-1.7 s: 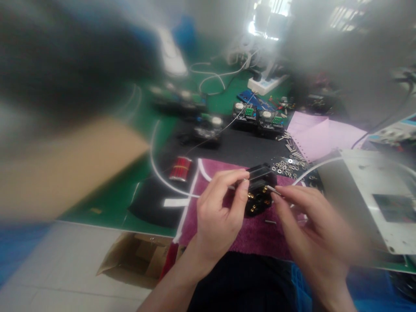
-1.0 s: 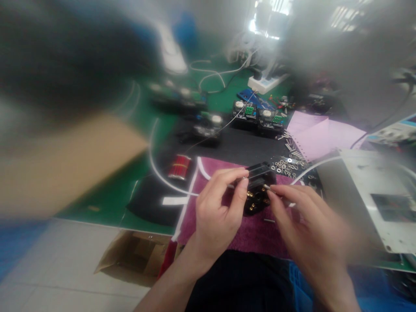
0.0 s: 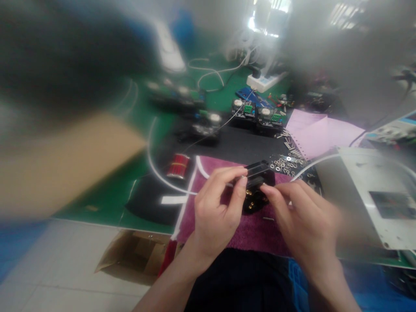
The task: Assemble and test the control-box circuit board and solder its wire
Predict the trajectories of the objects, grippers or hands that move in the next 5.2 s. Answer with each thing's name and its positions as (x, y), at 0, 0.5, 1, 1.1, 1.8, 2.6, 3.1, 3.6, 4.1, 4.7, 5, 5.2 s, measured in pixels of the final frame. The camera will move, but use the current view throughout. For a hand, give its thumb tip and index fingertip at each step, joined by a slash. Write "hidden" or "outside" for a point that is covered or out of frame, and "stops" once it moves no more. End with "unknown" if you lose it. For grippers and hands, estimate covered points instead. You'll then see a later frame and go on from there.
small silver metal pin: (264, 184) (264, 185) (264, 209) (263, 224) (263, 222) (283, 213) (296, 202) (274, 198) (276, 198) (279, 180) (276, 172) (275, 166)
small silver metal pin: (290, 204) hidden hidden hidden hidden hidden hidden hidden hidden hidden hidden (292, 218)
right hand: (264, 191)/(272, 198) (264, 190)/(270, 191) (265, 191)/(268, 191) (264, 192)/(268, 192) (268, 228)/(267, 225) (284, 218)/(288, 217) (294, 210)/(290, 197) (280, 209)/(279, 204) (284, 207)/(281, 200) (285, 187)/(281, 179) (283, 180)/(280, 174) (284, 176)/(280, 169)

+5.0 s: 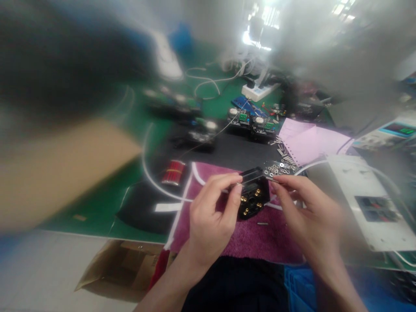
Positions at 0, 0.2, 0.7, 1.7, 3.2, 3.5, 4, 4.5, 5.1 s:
small silver metal pin: (269, 179) (268, 173) (263, 171) stops
right hand: (277, 187)/(273, 181) (277, 182)/(273, 176) (273, 179)/(268, 172) (279, 181)/(267, 172) (274, 179)/(265, 175) (271, 178)/(267, 175) (269, 177)/(269, 179) (270, 179)/(268, 178) (272, 178)/(271, 177)

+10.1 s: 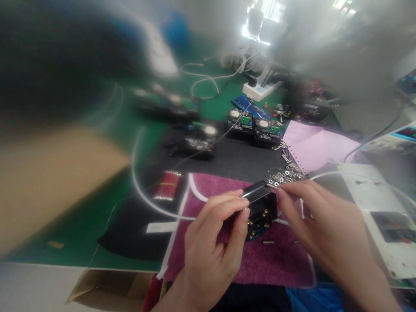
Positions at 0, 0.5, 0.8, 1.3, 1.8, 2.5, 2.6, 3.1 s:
small silver metal pin: (273, 188) (273, 189) (272, 188) (272, 186) (272, 187) (272, 187) (273, 187) (281, 198)
right hand: (280, 196)/(281, 193) (278, 194)/(281, 199) (278, 195)/(279, 197) (280, 197)/(278, 189) (278, 196)/(278, 189) (281, 196)/(278, 189) (281, 197)/(279, 190) (286, 206)/(285, 200)

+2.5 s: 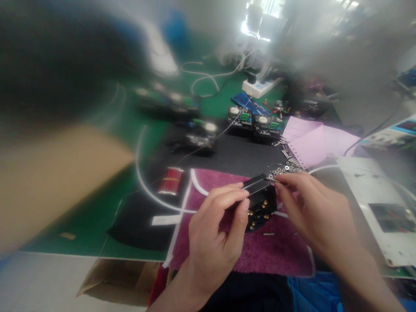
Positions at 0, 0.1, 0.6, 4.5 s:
small silver metal pin: (271, 180) (272, 180) (280, 191) hidden
right hand: (280, 189)/(277, 182) (280, 189)/(278, 183) (285, 198)/(285, 192) unknown

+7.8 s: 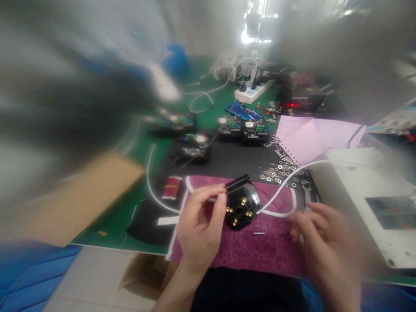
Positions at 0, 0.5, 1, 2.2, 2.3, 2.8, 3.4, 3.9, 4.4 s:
small silver metal pin: (308, 209) (277, 223) (277, 224) (247, 203) (246, 203) hidden hidden (245, 205) (246, 203)
left hand: (222, 199)/(221, 192) (222, 202)/(224, 195) (223, 204)/(224, 196) stops
right hand: (295, 214)/(304, 206) (278, 226)/(279, 218) (274, 228)/(278, 228) (255, 217)/(248, 210) (253, 217)/(248, 210) (248, 210)/(252, 211) (246, 206)/(247, 206) (255, 217)/(248, 210) (255, 217)/(247, 209)

